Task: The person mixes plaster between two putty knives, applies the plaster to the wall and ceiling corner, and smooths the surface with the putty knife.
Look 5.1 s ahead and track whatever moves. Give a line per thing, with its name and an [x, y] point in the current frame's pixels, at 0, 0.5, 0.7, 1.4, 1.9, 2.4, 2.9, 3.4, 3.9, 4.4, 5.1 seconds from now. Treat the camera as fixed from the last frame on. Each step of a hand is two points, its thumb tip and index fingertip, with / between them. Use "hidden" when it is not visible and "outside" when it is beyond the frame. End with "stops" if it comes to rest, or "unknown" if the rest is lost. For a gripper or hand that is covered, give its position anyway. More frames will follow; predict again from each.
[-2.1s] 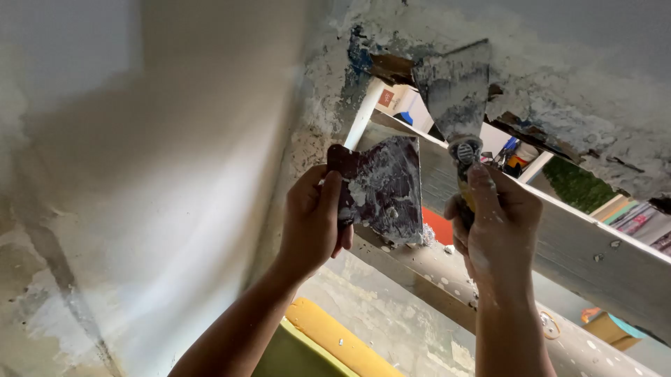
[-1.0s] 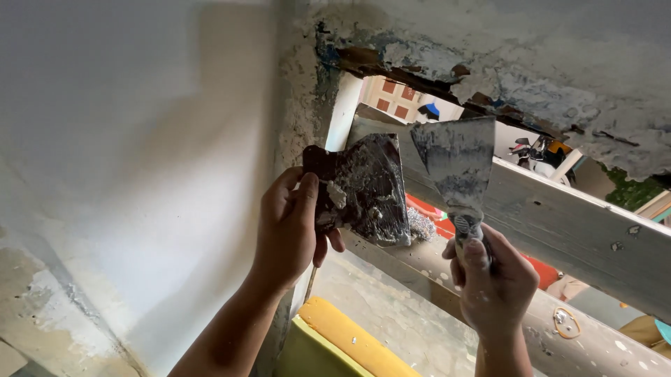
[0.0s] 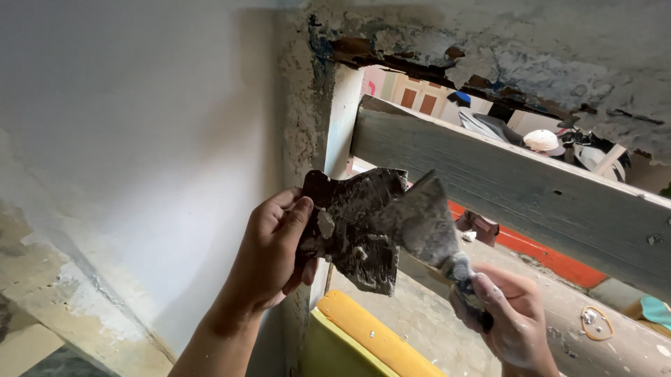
maroon plastic scraper: [354, 225] [341, 228] [334, 229] [339, 279] [318, 244] [296, 202] [290, 180] [285, 160] [276, 156] stops
metal putty knife with black and yellow handle: [436, 241] [464, 271] [433, 305] [395, 301] [393, 254] [364, 159] [338, 64] [324, 50] [320, 14] [324, 32] [331, 42]
left hand: [309, 201]/[327, 209] [296, 209]/[306, 223] [289, 218]/[298, 233] [307, 255]/[312, 273] [279, 228]/[291, 242] [251, 193]/[266, 208] [244, 173]/[262, 188] [238, 153]/[260, 158] [227, 153]/[250, 154] stops
right hand: [484, 280]/[456, 271] [515, 308]/[492, 309] [494, 339]/[476, 322] [444, 325]/[429, 311] [421, 298]/[425, 274] [383, 206]/[398, 189] [370, 112]/[362, 119] [362, 79]/[354, 112] [359, 37]/[375, 65] [368, 66]/[380, 87] [368, 80]/[368, 103]

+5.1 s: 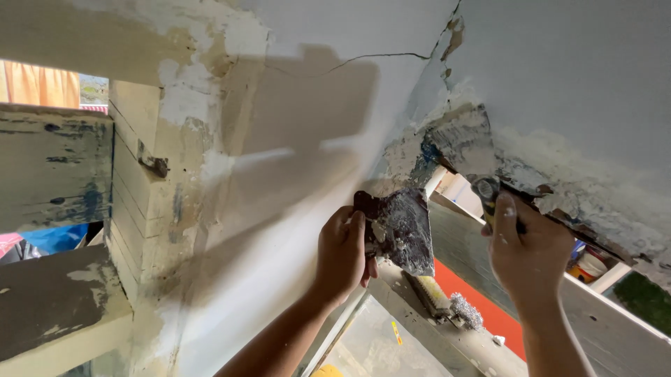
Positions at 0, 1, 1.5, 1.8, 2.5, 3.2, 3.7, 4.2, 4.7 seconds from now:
maroon plastic scraper: [398, 228] [394, 231] [393, 232] [396, 223] [410, 196] [385, 175] [383, 187] [388, 224] [374, 268]
metal putty knife with black and yellow handle: [474, 161] [463, 157] [465, 159] [482, 165] [474, 168] [478, 162] [480, 162] [457, 228] [421, 281]
left hand: [360, 212]/[374, 218] [358, 217]/[370, 225] [357, 216]/[369, 225] [361, 211]/[370, 213] [376, 183]/[386, 187] [354, 167]/[366, 168] [351, 176]/[364, 179] [349, 201]/[364, 212] [347, 225]/[354, 244]
right hand: [502, 198]/[488, 211] [491, 189]/[485, 213] [493, 193]/[481, 215] [512, 203]/[495, 207] [503, 205]/[495, 200] [505, 207]/[500, 200] [506, 202]/[491, 202] [493, 260]/[470, 273] [465, 301]/[452, 324]

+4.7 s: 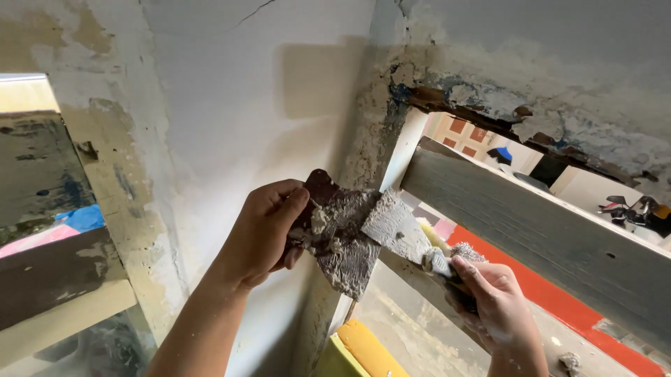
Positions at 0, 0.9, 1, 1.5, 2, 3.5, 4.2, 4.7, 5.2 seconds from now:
maroon plastic scraper: [338, 232] [336, 260] [336, 263] [329, 248] [327, 236] [344, 248] [356, 252] [352, 254] [360, 263]
metal putty knife with black and yellow handle: [413, 244] [413, 275] [413, 283] [428, 312] [406, 331] [412, 279] [444, 280] [419, 296] [417, 266]
left hand: [305, 193]/[315, 211] [298, 222]/[305, 239] [293, 222]/[302, 241] [287, 225]/[299, 239] [286, 233]/[299, 233] [308, 252]/[319, 259] [318, 248]/[326, 259] [317, 243]/[325, 251] [325, 251]/[333, 265]
right hand: [460, 261]/[448, 286] [433, 308]/[444, 296] [438, 314]/[446, 302] [464, 347]/[449, 334] outside/[437, 360] [440, 328]/[445, 299] [466, 328]/[475, 301] [456, 342]/[461, 312] [457, 314]/[458, 298]

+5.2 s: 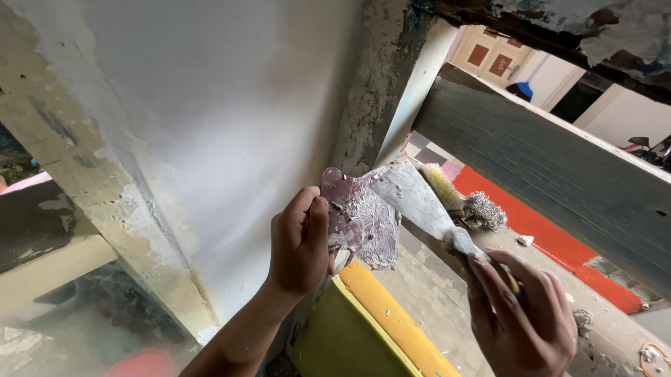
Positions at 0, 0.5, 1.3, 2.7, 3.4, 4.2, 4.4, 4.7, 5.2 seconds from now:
maroon plastic scraper: [362, 214] [360, 212] [362, 195] [366, 214] [354, 181] [352, 183] [346, 179] [351, 180] [361, 192]
metal putty knife with black and yellow handle: [430, 218] [424, 231] [434, 229] [439, 239] [445, 284] [426, 272] [430, 275] [424, 272] [413, 265]
left hand: [321, 198]/[331, 215] [323, 198]/[326, 210] [327, 172]/[328, 206] [328, 187]/[325, 220] [317, 190]/[319, 190] [314, 196]/[315, 193] [308, 194]/[307, 191] [315, 197]/[314, 194] [326, 209]/[330, 204]
right hand: [474, 273]/[478, 257] [462, 285]/[458, 270] [479, 287]/[466, 262] [493, 295]/[474, 272] [502, 336]/[493, 315] [468, 327]/[464, 308] [474, 335]/[468, 312] [465, 330]/[462, 310] [453, 317]/[444, 300]

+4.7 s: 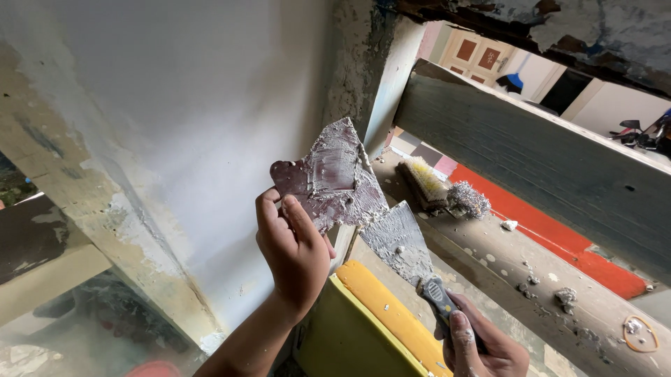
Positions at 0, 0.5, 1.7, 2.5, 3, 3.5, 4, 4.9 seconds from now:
maroon plastic scraper: [330, 178] [341, 188] [343, 216] [339, 156] [333, 110] [326, 59] outside [358, 25]
metal putty knife with black and yellow handle: [413, 264] [402, 258] [380, 229] [417, 135] [454, 52] outside outside outside
left hand: [295, 197]/[295, 194] [307, 207]/[311, 202] [318, 234]/[316, 226] [299, 163]/[301, 158] [293, 115]/[304, 119] [285, 66]/[297, 66] outside [314, 18]/[326, 19]
right hand: [456, 317]/[452, 299] [443, 306]/[435, 290] [409, 277]/[398, 258] [426, 199]/[446, 173] [461, 124]/[476, 99] outside outside outside

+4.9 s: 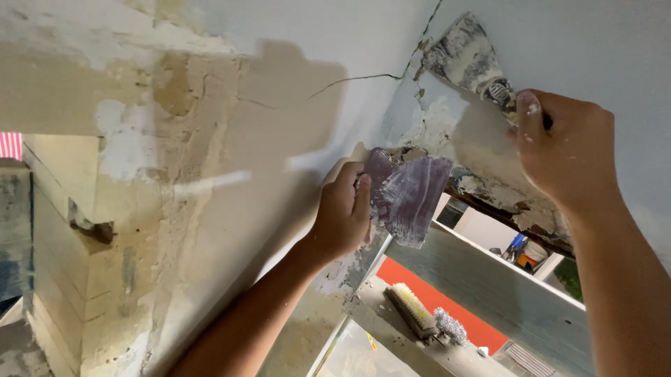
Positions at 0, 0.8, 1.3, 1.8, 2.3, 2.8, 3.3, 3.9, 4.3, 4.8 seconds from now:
maroon plastic scraper: [405, 194] [413, 129] [410, 122] [416, 105] [421, 105] [443, 28] outside outside [442, 13] [461, 64]
metal putty knife with black and yellow handle: [479, 73] [495, 65] [500, 71] [500, 69] [488, 76] [491, 80] [484, 78] [483, 75] [529, 96] [496, 127]
left hand: [371, 180]/[375, 180] [378, 129]/[375, 112] [375, 126]/[372, 107] [382, 113]/[371, 94] [383, 111]/[380, 96] [409, 62]/[403, 39] [399, 48]/[392, 2] [398, 42]/[380, 4] [406, 36]/[398, 1] [449, 10]/[464, 18]
right hand: [525, 97]/[514, 115] [538, 97]/[523, 116] [530, 109]/[513, 107] [511, 116]/[502, 110] [495, 129]/[499, 109] [489, 142]/[499, 118] [486, 133]/[492, 111] [487, 124]/[490, 105] [547, 150]/[513, 164] [530, 172]/[499, 199]

